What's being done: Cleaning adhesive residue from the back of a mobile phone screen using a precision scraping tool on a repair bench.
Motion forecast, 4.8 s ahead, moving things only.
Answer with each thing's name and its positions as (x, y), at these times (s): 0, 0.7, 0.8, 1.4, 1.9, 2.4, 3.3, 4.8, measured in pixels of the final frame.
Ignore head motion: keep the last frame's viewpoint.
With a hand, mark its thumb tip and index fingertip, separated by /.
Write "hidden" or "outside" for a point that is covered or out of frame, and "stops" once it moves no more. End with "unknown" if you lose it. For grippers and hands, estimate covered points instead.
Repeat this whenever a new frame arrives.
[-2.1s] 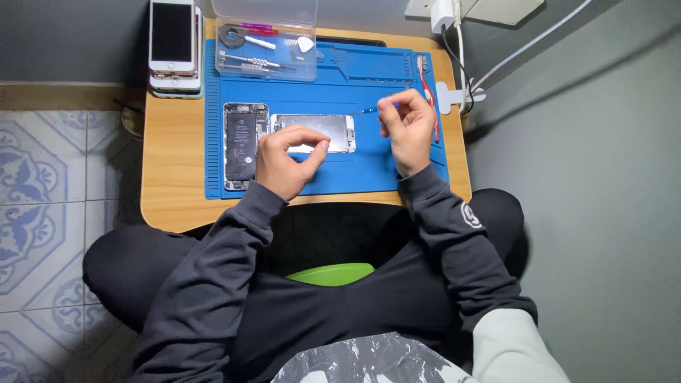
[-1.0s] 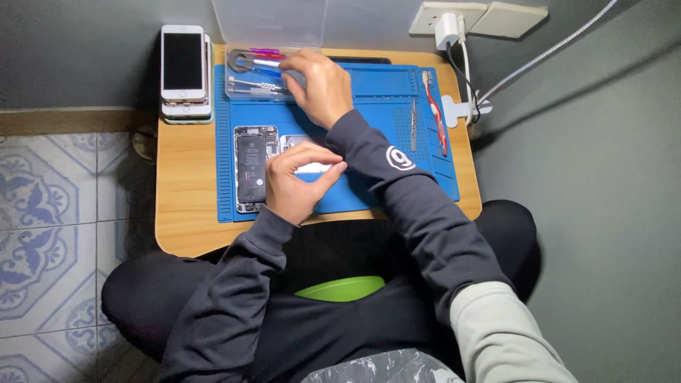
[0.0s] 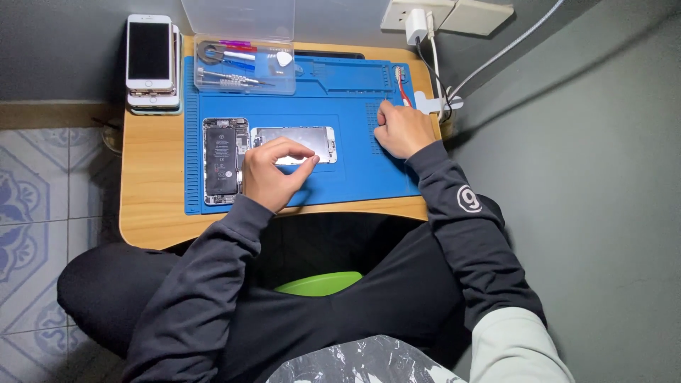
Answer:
metal tweezers: hidden hidden hidden (374, 114) (369, 118) (353, 138) (353, 139) (390, 83)
right hand: (384, 127)/(384, 126) (376, 109)/(369, 106) (374, 110)/(367, 111) (364, 115)/(367, 120) (354, 123)/(354, 125) (333, 144)/(331, 152) (333, 145)/(330, 152) (377, 85)/(377, 87)

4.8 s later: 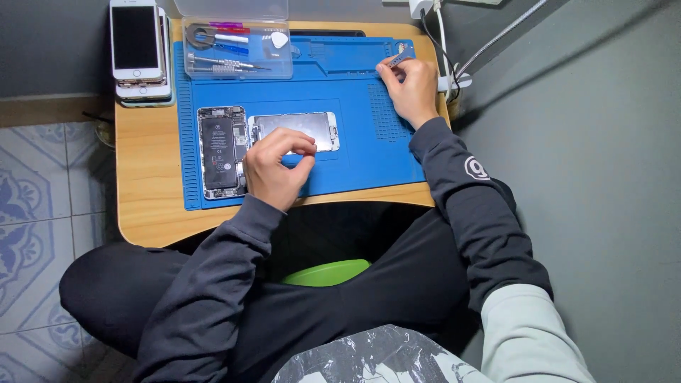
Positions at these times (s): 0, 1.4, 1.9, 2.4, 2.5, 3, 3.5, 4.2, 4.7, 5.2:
metal tweezers: (395, 62) hidden hidden (390, 96) stops
left hand: (308, 151)/(313, 154) (303, 145)/(302, 141) (297, 142)/(297, 140) (389, 217)/(374, 218) (436, 283)/(425, 260) (448, 272)/(434, 268) (410, 199)/(394, 209) (188, 211)/(212, 203) (20, 260)/(40, 251) outside/(2, 178)
right hand: (380, 65)/(380, 68) (411, 85)/(402, 79) (396, 96)/(397, 79) (380, 86)/(388, 72) (375, 77)/(376, 73) (396, 68)/(393, 76) (369, 115)/(363, 120) (412, 135)/(398, 143) (437, 107)/(419, 127) (409, 130)/(407, 133)

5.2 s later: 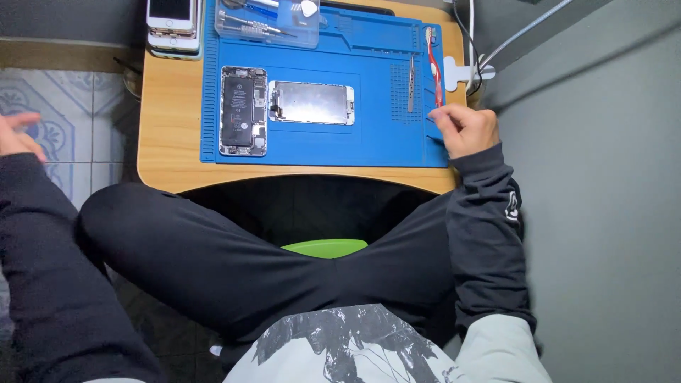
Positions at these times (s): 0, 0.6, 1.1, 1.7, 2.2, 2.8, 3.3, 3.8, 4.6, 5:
blue-handled screwdriver: (259, 11) (259, 11) (259, 11) (270, 1) (417, 50) (409, 63) (390, 73) (390, 78) (397, 68) (403, 55)
detached white phone screen: (312, 103) (312, 103) (312, 103) (312, 103) (328, 99) (329, 88) (339, 93) (339, 103) (345, 103) (340, 105)
left hand: outside/(41, 112) (301, 65)/(292, 68) (310, 126)/(305, 90) (316, 120)/(318, 92) (320, 118)/(327, 90) (311, 96)/(315, 94) (319, 94)/(329, 89) (321, 103)/(332, 90) (342, 100)/(346, 93) (344, 102)/(342, 98)
right hand: (435, 111)/(433, 114) (434, 44)/(449, 74) (334, 22)/(334, 27) (293, 11)/(302, 6) (412, 48)/(415, 43) (400, 66)/(402, 55) (386, 77)/(383, 55) (384, 87)/(390, 59) (390, 78)/(399, 46) (387, 71)/(418, 33)

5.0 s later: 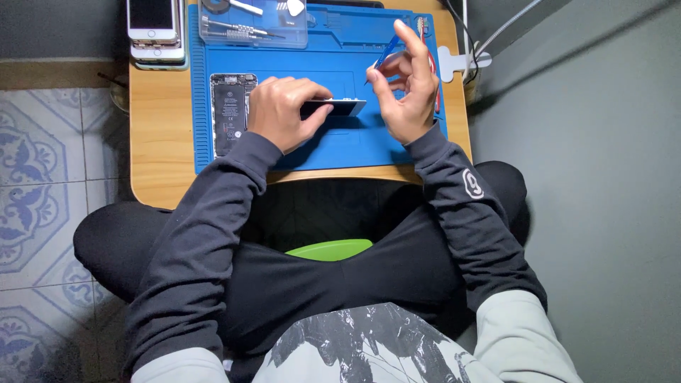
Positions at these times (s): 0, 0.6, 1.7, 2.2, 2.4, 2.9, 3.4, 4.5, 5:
blue-handled screwdriver: (385, 52) (339, 72) (329, 80) (330, 82) (324, 83) (327, 83) (330, 78) stops
right hand: (371, 68)/(400, 27) (330, 87)/(349, 52) (328, 73)/(328, 59) (333, 74)/(325, 58) (323, 79)/(321, 64) (329, 76)/(326, 64) (335, 75)/(327, 61) (337, 71)/(330, 49) (334, 75)/(327, 51)

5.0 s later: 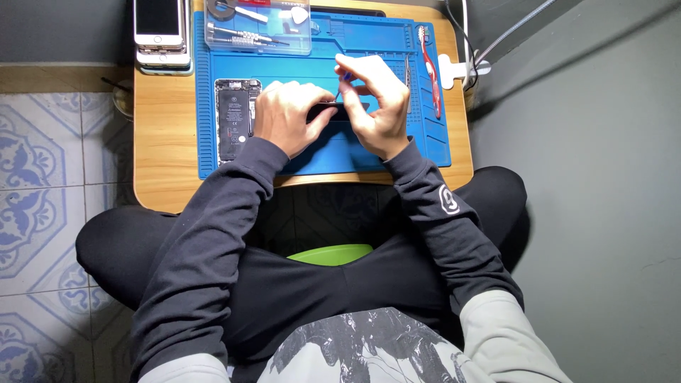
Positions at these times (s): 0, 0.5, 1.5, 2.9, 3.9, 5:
blue-handled screwdriver: (345, 81) (350, 75) (386, 62) (398, 59) (371, 78) (370, 80)
left hand: (333, 107)/(330, 101) (333, 109)/(330, 102) (332, 109)/(324, 118) (328, 137)/(317, 118) (351, 128)/(350, 114) (338, 108)/(342, 114)
right hand: (343, 81)/(337, 58) (343, 83)/(348, 48) (379, 66)/(393, 32) (390, 65)/(405, 34) (363, 84)/(374, 51) (363, 83)/(371, 59)

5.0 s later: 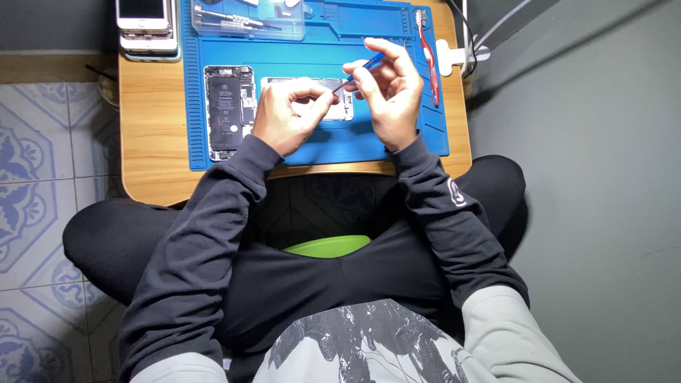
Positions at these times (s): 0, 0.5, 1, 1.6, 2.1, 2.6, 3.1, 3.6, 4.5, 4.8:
blue-handled screwdriver: (365, 67) (360, 40) outside outside (233, 6) stops
metal tweezers: (398, 58) (398, 58) (398, 58) (398, 58) (399, 73) (400, 88) (402, 102) (392, 100) (398, 68) (399, 67)
left hand: (332, 96)/(336, 103) (326, 82)/(325, 88) (326, 79)/(323, 77) (324, 78)/(323, 73) (327, 82)/(333, 74) (334, 90)/(335, 87) (330, 88)/(335, 85) (334, 91)/(338, 91) (340, 100)/(334, 103) (342, 102)/(335, 103)
right hand: (358, 70)/(366, 44) (361, 36)/(365, 36) outside outside (399, 56)/(399, 56) (413, 57)/(406, 57) (404, 73)/(393, 77) (393, 83)/(390, 87) (384, 76)/(388, 72) (384, 74)/(399, 78)

